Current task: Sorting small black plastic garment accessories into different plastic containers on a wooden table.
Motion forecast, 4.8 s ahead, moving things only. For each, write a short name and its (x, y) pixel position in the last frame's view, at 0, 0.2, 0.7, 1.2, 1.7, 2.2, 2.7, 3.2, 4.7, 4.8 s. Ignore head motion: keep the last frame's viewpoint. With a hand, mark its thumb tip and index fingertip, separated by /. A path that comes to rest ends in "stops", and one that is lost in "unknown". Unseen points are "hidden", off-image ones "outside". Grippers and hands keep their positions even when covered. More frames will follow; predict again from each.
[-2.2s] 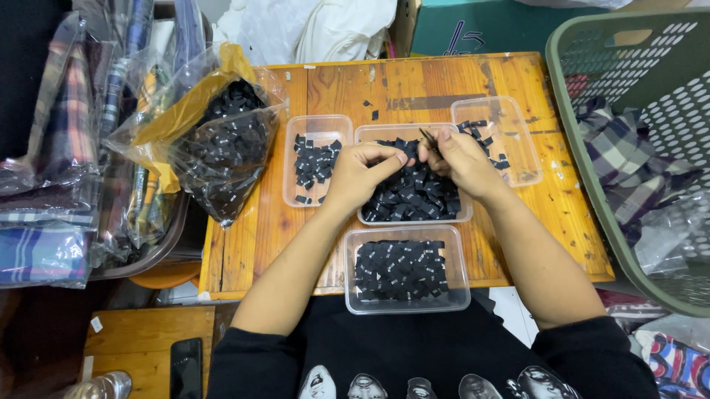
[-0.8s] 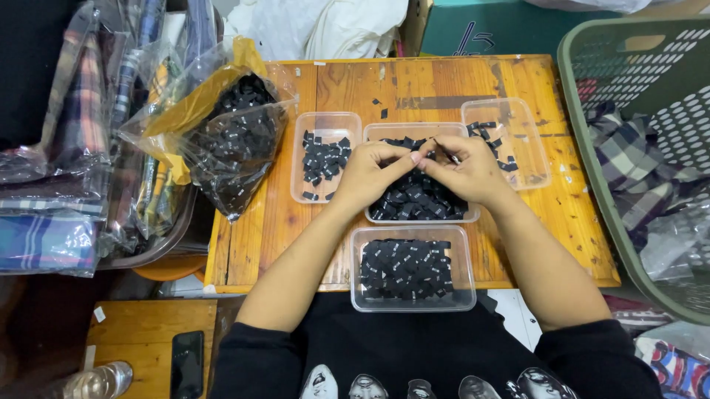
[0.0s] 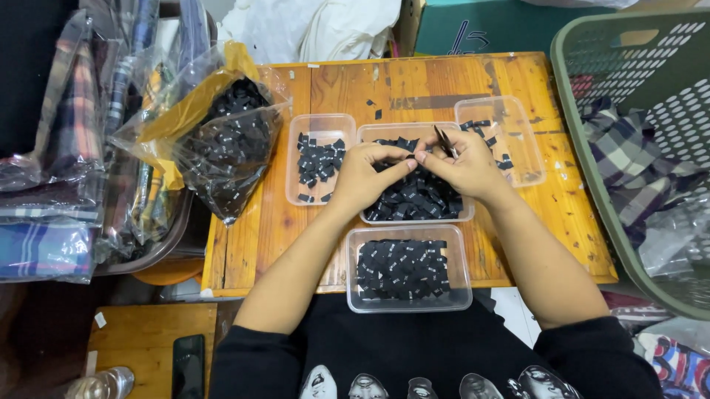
black thread snips: (444, 141) (445, 140) (445, 142) (445, 142) (422, 150) (419, 154) stops
left hand: (419, 168)/(416, 158) (417, 165)/(415, 157) (415, 163)/(414, 159) (417, 164)/(414, 158) (410, 151)/(410, 150) (411, 156)/(410, 152) (410, 157)/(411, 153) (412, 160)/(411, 154) stops
right hand: (417, 155)/(421, 146) (418, 154)/(421, 147) (415, 157)/(419, 149) (416, 157)/(418, 149) (430, 135)/(423, 168) (425, 140)/(429, 176) stops

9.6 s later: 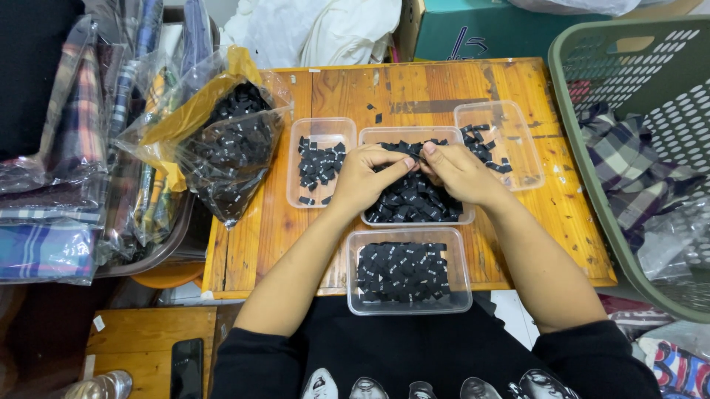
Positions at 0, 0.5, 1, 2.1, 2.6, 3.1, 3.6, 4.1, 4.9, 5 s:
black thread snips: (422, 161) (421, 161) (440, 150) (437, 145) (425, 166) (471, 131) (512, 110) (464, 136) (476, 116) (478, 117)
large clear container full of black labels: (416, 178) (416, 178) (416, 178) (414, 175) (415, 176) (416, 175) (418, 175) (413, 176) (408, 158) (410, 159)
left hand: (412, 165)/(413, 160) (413, 166)/(414, 160) (414, 170)/(412, 161) (401, 153)/(404, 146) (396, 166)/(398, 160) (396, 161)/(398, 156) (385, 149)/(384, 147) (355, 161)/(343, 161) (316, 134)/(311, 133) (314, 133)/(307, 132)
right hand: (427, 141)/(435, 181) (426, 140)/(436, 180) (409, 161)/(409, 150) (426, 144)/(431, 149) (430, 171)/(427, 168) (439, 137)/(437, 133) (496, 119)/(496, 127) (448, 163)/(476, 157) (458, 124)/(474, 137) (461, 123)/(474, 135)

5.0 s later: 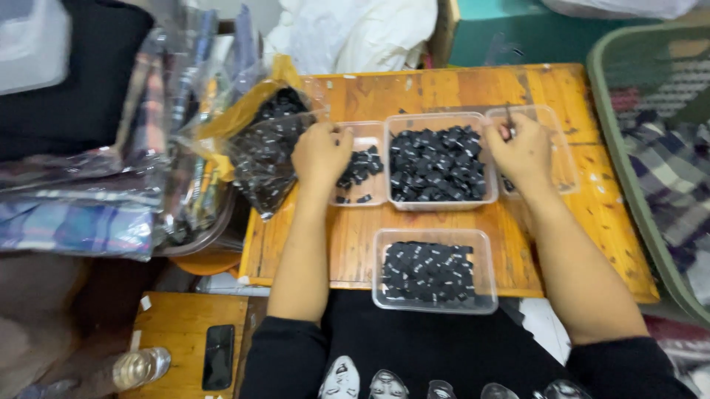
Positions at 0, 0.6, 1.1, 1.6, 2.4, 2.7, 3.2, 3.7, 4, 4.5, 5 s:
black thread snips: (509, 122) (511, 125) (371, 141) (232, 98) (48, 6) outside (367, 5) outside (433, 19) (383, 55) (401, 33)
empty clear plastic container: (28, 47) (28, 47) (28, 47) (22, 64) (15, 33) (86, 24) (316, 34) (378, 14) (393, 59) (369, 99) (376, 94)
empty clear plastic container: (28, 40) (28, 40) (40, 49) (53, 59) (52, 35) (114, 28) (322, 35) (379, 12) (394, 53) (369, 93) (377, 82)
plastic bag of black labels with yellow tape: (261, 139) (261, 139) (261, 139) (261, 139) (261, 139) (261, 139) (261, 139) (261, 139) (274, 124) (271, 119) (266, 118)
left hand: (348, 134)/(341, 133) (222, 94)/(225, 88) (36, 70)/outside (37, 63)/outside (39, 69)/outside (31, 64)/outside (270, 35)/(252, 24) (323, 110)/(297, 38) (263, 151)/(255, 93) (278, 121)/(249, 79) (353, 112)/(336, 72)
right hand: (492, 128)/(505, 139) (492, 118)/(511, 142) (346, 150)/(382, 152) (214, 115)/(239, 127) outside/(48, 24) (122, 40)/(143, 25) (353, 33)/(364, 30) (406, 16)/(422, 11) (434, 32)/(434, 30) (395, 63)/(386, 61) (409, 46)/(410, 42)

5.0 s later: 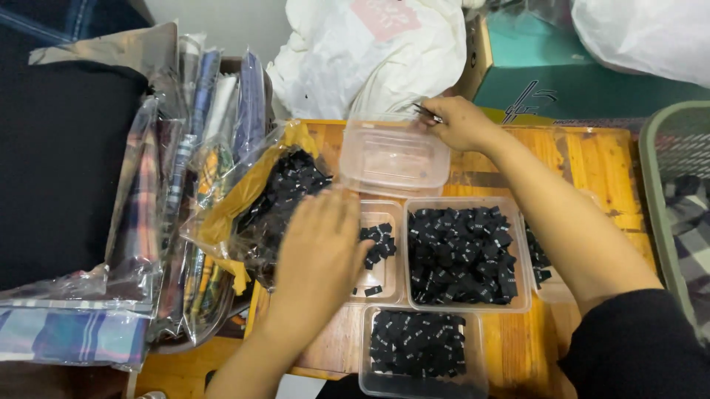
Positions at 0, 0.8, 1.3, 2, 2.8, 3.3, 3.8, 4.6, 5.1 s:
black thread snips: (428, 113) (560, 111) (519, 131) (570, 187) (563, 215) (572, 210) (564, 183) (611, 201) (635, 286)
empty clear plastic container: (396, 155) (525, 145) (496, 164) (503, 164) stops
left hand: (374, 242)/(355, 195) (335, 263)/(324, 235) (346, 256)/(337, 232) (432, 206)/(421, 182) (423, 205)/(426, 184) (429, 207)/(432, 180) (447, 186)/(449, 166) (440, 213)/(429, 187) (372, 342)/(358, 354)
right hand: (436, 126)/(439, 126) (557, 125)/(557, 118) (514, 144)/(524, 148) (557, 234)/(576, 213) (555, 213)/(566, 222) (557, 205)/(566, 213) (547, 180)/(559, 196) (581, 202)/(586, 200) (595, 286)/(612, 307)

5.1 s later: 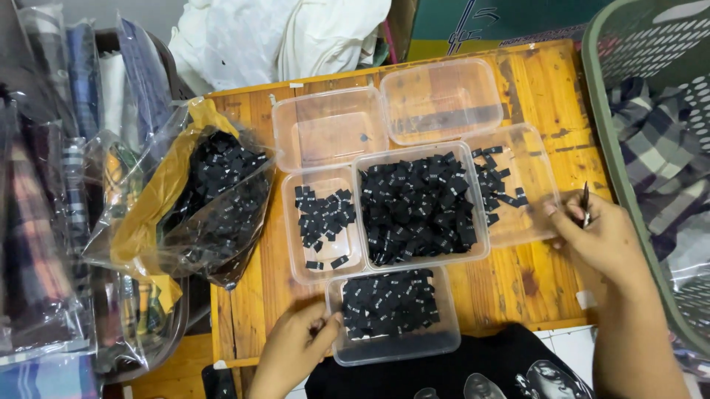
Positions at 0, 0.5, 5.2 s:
black thread snips: (585, 206) (591, 217) (579, 247)
right hand: (548, 214)/(565, 231) (557, 219)/(577, 232) (573, 234)/(582, 249)

